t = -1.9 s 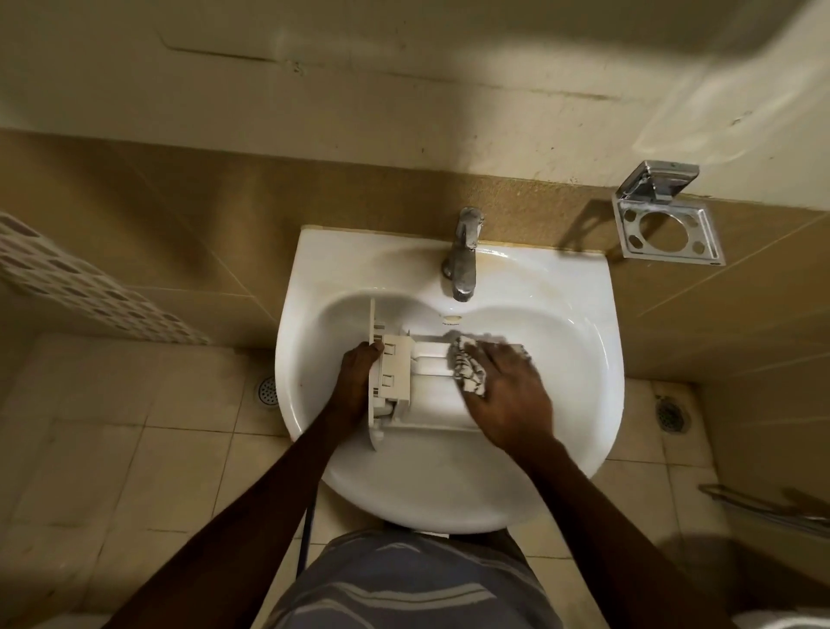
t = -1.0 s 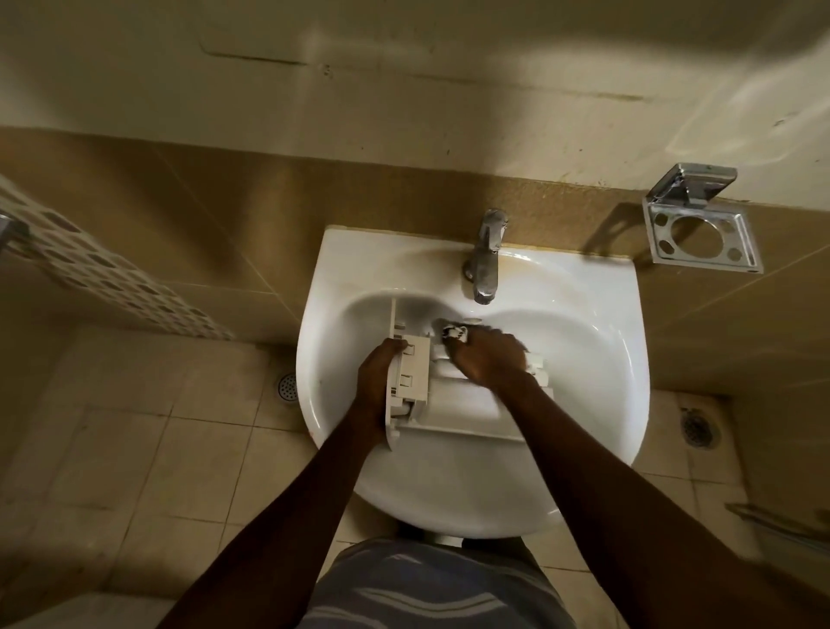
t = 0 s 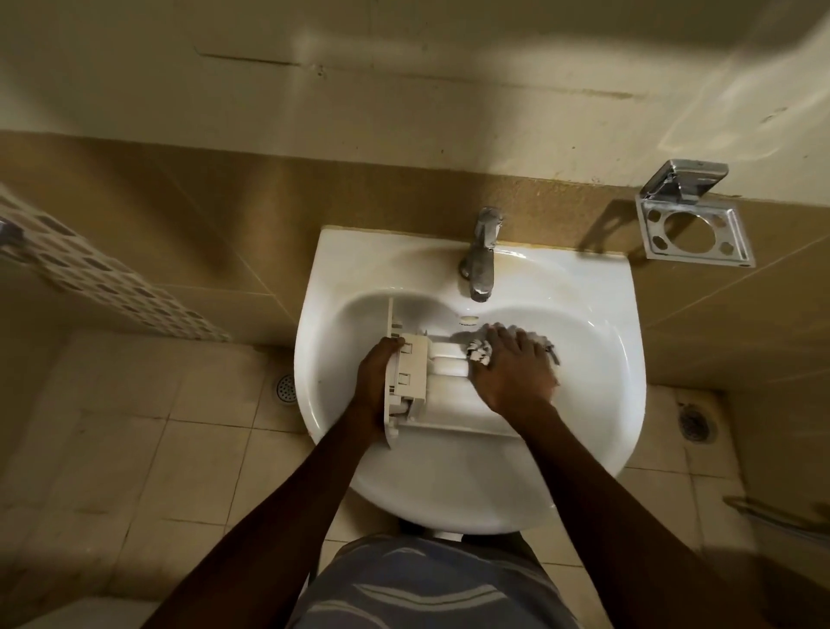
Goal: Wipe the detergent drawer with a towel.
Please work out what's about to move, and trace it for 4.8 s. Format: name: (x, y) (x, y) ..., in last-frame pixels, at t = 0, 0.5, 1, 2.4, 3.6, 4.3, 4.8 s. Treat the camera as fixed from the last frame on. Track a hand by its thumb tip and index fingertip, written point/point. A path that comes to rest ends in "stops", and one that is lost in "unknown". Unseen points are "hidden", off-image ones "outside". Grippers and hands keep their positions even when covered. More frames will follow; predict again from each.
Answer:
black-and-white checked towel: (493, 346) (412, 346) (409, 344) (496, 367) (453, 329) (501, 326) (482, 428)
left hand: (402, 343)/(418, 352) (386, 340)/(418, 344) (390, 344)/(417, 346) (384, 323)/(425, 355) (404, 357)/(398, 327) (395, 334)/(405, 313) (407, 308)/(415, 347)
right hand: (474, 355)/(489, 327) (400, 348)/(404, 319) (399, 354)/(408, 311) (479, 388)/(506, 344) (444, 327)/(444, 349) (472, 321)/(485, 338) (479, 437)/(478, 407)

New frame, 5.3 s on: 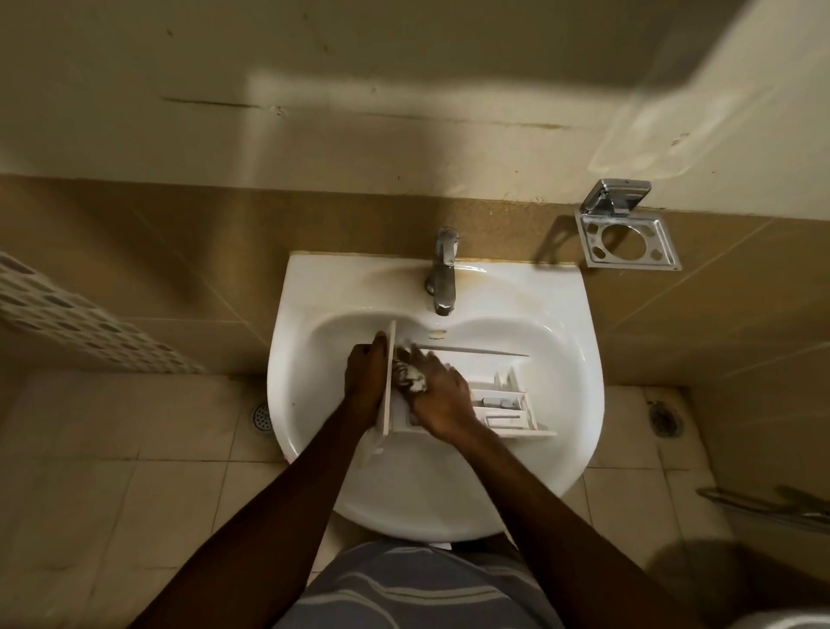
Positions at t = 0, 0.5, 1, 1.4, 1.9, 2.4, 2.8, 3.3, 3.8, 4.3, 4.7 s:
white detergent drawer: (462, 392) (453, 390) (453, 393) (450, 388) (453, 389) (449, 385) (450, 387) (455, 387) (454, 382) (462, 362) (501, 362)
black-and-white checked towel: (411, 375) (471, 380) (446, 373) (434, 359) (458, 395) (452, 391) (454, 414) (501, 365) (509, 333) (517, 308) (444, 338)
left hand: (378, 331)/(390, 353) (378, 333)/(383, 359) (381, 337)/(390, 364) (377, 336)/(388, 362) (375, 337)/(388, 362) (373, 338)/(384, 361) (373, 336)/(386, 360) (378, 328)/(397, 348) (361, 304)/(392, 324) (360, 284)/(399, 301) (393, 285)/(425, 303)
right hand: (399, 381)/(393, 345) (473, 382)/(459, 368) (437, 382)/(435, 383) (429, 349)/(427, 363) (461, 400)/(475, 401) (447, 387)/(447, 396) (444, 421)/(467, 417) (497, 350)/(484, 351) (502, 346)/(505, 307) (505, 321)/(516, 266) (426, 351)/(423, 291)

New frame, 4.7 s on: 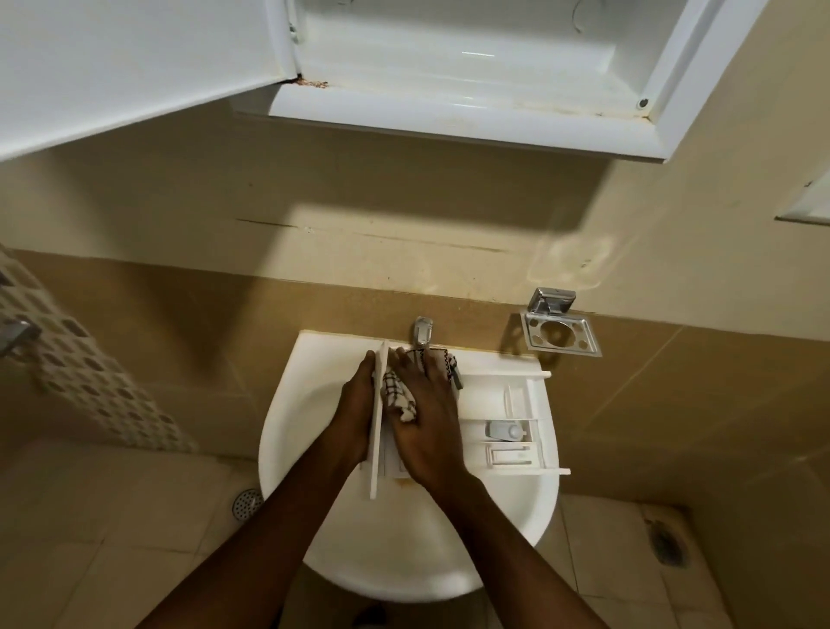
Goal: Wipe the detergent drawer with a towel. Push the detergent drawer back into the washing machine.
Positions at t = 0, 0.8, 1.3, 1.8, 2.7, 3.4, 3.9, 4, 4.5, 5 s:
white detergent drawer: (460, 423) (442, 401) (426, 397) (417, 393) (433, 390) (434, 391) (389, 419) (369, 431) outside outside
black-and-white checked towel: (407, 386) (403, 384) (405, 367) (424, 407) (452, 410) (549, 326) (556, 332) (556, 332) (556, 332) hidden
left hand: (376, 351)/(402, 371) (350, 331)/(383, 359) (338, 323)/(369, 349) (329, 328)/(363, 349) (349, 321)/(378, 345) (347, 331)/(374, 350) (289, 364)/(324, 376) (264, 383)/(309, 398) outside/(67, 624) outside
right hand: (394, 399)/(395, 352) (397, 389)/(400, 385) (407, 358)/(396, 370) (422, 433)/(423, 412) (453, 389)/(440, 398) (502, 340)/(536, 305) (476, 407)/(477, 399) (455, 417)/(453, 413) (316, 561)/(308, 575) outside

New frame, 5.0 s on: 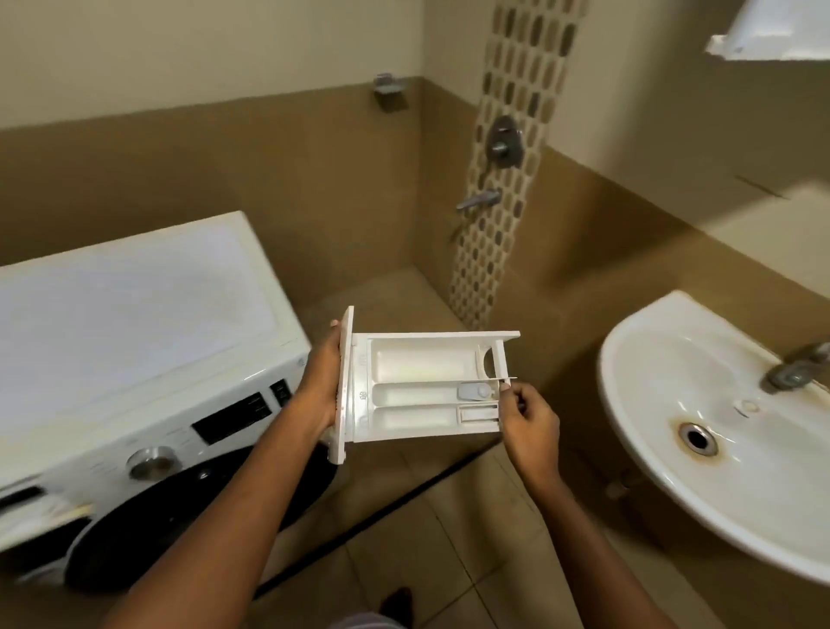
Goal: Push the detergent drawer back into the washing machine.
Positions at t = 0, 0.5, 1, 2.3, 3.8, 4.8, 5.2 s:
white detergent drawer: (421, 385) (205, 522) outside outside (12, 567) (13, 520) (9, 521)
left hand: (344, 324)/(377, 346) (25, 542)/(101, 521) outside outside outside outside outside
right hand: (506, 390)/(497, 401) (302, 462)/(296, 477) (96, 523)/(83, 543) (11, 523)/(20, 531) (16, 458)/(13, 433) (18, 458)/(11, 429) outside

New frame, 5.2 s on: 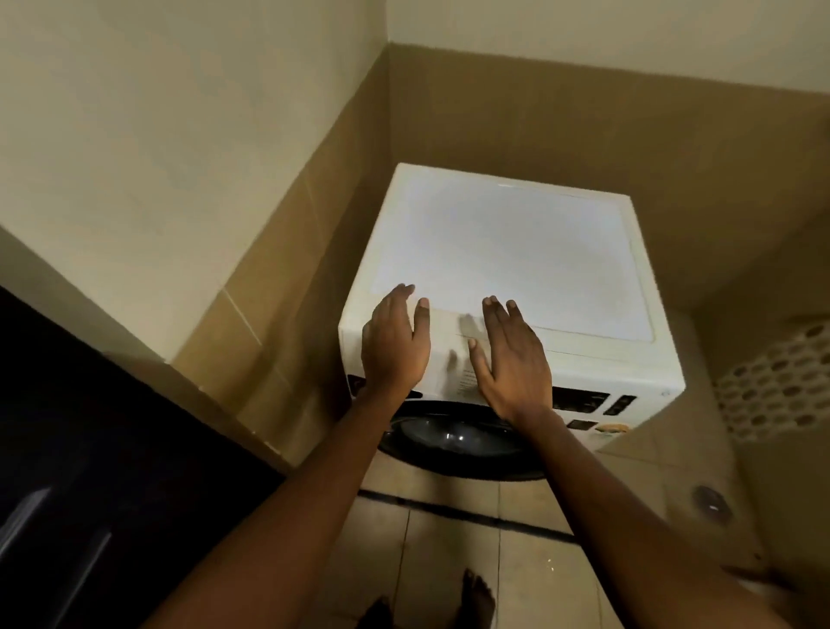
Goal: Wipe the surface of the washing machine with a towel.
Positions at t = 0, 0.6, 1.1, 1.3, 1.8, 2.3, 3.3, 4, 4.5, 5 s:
left hand: (422, 301)/(412, 288) (707, 388)/(691, 308) outside outside unknown
right hand: (477, 340)/(491, 302) (782, 421)/outside outside unknown

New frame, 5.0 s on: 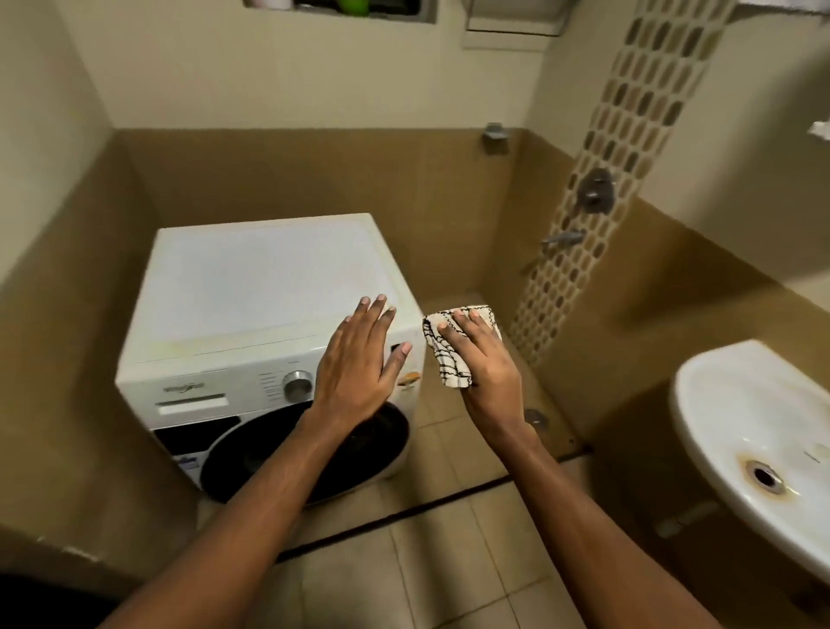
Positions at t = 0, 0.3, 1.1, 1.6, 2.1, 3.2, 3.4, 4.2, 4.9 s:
black-and-white checked towel: (455, 344) (308, 347) (225, 340) (172, 360) (125, 357) (201, 341) (195, 345) (228, 390) (180, 420)
left hand: (401, 344)/(388, 307) (246, 352)/(243, 325) (120, 375)/(124, 364) (82, 376)/(88, 364) (64, 372)/(78, 363) (111, 338)/(144, 357) (103, 348)/(141, 363) (100, 354)/(140, 370) (98, 350)/(139, 371)
right hand: (457, 357)/(446, 323) (326, 380)/(300, 327) (201, 356)/(222, 324) (160, 383)/(167, 347) (105, 380)/(110, 375) (188, 353)/(203, 327) (194, 353)/(198, 329) (219, 386)/(242, 359) (182, 426)/(175, 399)

